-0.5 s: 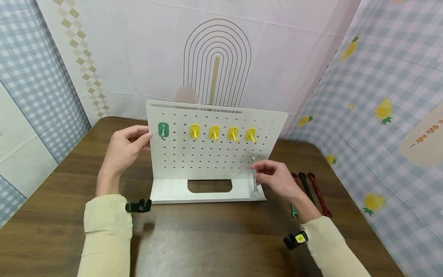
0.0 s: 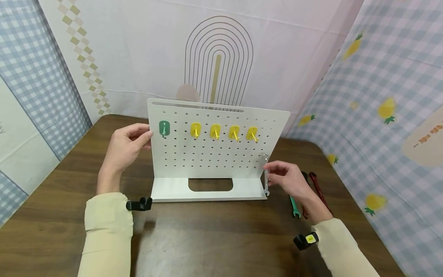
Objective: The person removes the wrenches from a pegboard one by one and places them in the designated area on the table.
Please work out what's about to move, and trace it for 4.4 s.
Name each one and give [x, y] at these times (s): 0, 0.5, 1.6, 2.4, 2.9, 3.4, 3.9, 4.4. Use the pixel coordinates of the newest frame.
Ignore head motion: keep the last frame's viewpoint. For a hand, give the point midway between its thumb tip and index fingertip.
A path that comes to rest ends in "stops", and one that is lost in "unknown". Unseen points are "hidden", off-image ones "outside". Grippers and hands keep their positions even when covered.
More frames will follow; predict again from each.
small silver wrench: [267, 176] [275, 177] [278, 188] stops
right hand: [266, 172] [275, 173] [278, 185] [277, 185] [277, 185] [277, 186] [278, 186] [280, 184]

